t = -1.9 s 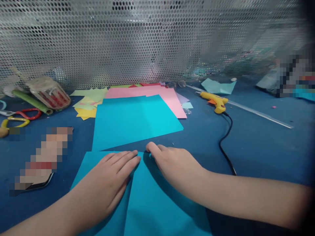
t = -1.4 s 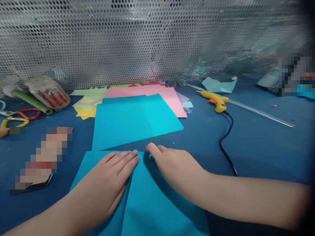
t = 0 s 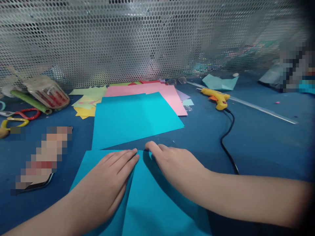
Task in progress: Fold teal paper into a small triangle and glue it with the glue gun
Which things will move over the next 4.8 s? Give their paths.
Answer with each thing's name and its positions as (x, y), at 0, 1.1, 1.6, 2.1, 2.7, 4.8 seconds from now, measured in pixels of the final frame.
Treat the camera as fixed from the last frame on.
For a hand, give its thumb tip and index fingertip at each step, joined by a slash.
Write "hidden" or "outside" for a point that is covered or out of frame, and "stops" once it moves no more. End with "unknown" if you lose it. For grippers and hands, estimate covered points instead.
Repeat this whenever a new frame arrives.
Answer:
teal paper piece: (165, 200) (174, 197) (181, 180) (171, 179) (172, 174) (173, 175)
teal paper piece: (101, 193) (104, 192) (109, 186) (107, 184) (108, 181) (110, 180)
left hand: (126, 175)/(141, 158) outside/(139, 161) (133, 202)/(139, 150) (133, 175)/(140, 148) (124, 164)/(141, 152) (65, 143)/(45, 127)
right hand: (166, 161)/(151, 153) (158, 150)/(148, 143) (157, 129)/(157, 125) (180, 147)/(173, 150) (180, 145)/(174, 149) (182, 146)/(174, 149)

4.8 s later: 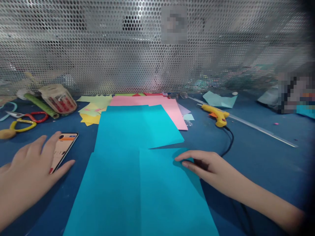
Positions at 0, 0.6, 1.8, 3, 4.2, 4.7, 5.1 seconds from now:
teal paper piece: (172, 191) (175, 182) (180, 179) (175, 183) (178, 182) stops
teal paper piece: (109, 191) (109, 188) (114, 183) (113, 184) stops
left hand: (70, 149)/(54, 132) (136, 224)/(142, 172) (142, 204)/(149, 168) (141, 198)/(146, 163) (135, 229)/(148, 172) (138, 226)/(149, 175) (129, 231)/(148, 178)
right hand: (182, 162)/(174, 164) (184, 152)/(174, 153) (180, 150)/(173, 149) (180, 158)/(174, 159) (183, 156)/(176, 159) stops

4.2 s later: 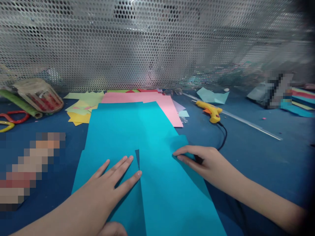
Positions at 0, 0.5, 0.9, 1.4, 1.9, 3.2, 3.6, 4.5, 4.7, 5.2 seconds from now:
teal paper piece: (175, 184) (176, 183) (176, 184) (177, 184) (180, 183) (176, 174) (178, 174) (169, 161) (171, 163) (174, 164)
teal paper piece: (106, 190) (106, 191) (105, 192) (107, 192) (108, 192) (112, 185) (112, 185) (109, 172) stops
left hand: outside/(143, 175) outside/(144, 178) outside/(144, 181) outside/(146, 190) outside/(146, 192) outside/(147, 177) outside/(150, 181) (136, 225)/(145, 166) (136, 223)/(145, 167) (137, 234)/(145, 171)
right hand: (179, 156)/(172, 158) (179, 156)/(173, 157) (179, 156)/(173, 157) (179, 155)/(175, 157) (180, 164)/(176, 162) (181, 155)/(177, 158) (181, 155)/(178, 157) (179, 159)/(171, 162) (180, 160)/(172, 163) (181, 162)/(173, 163)

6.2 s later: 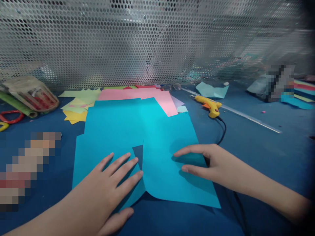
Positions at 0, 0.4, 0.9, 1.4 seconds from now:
teal paper piece: (174, 159) (172, 151) (175, 150) (177, 151)
teal paper piece: (106, 168) (108, 162) stops
left hand: (132, 203)/(146, 175) (131, 197)/(144, 172) (130, 205)/(148, 184) (130, 211)/(153, 191)
right hand: (180, 166)/(173, 159) (180, 161)/(173, 158) (183, 157)/(177, 156) (184, 159)/(179, 158)

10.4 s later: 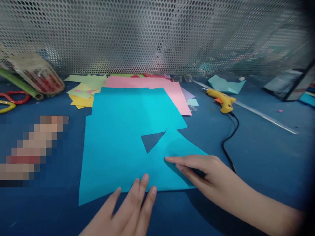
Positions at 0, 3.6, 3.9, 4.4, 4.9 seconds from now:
teal paper piece: (173, 163) (179, 163) stops
right hand: (180, 165)/(161, 161) (185, 169)/(158, 168) (185, 168)/(159, 168) (182, 176)/(159, 174) (185, 188)/(161, 191)

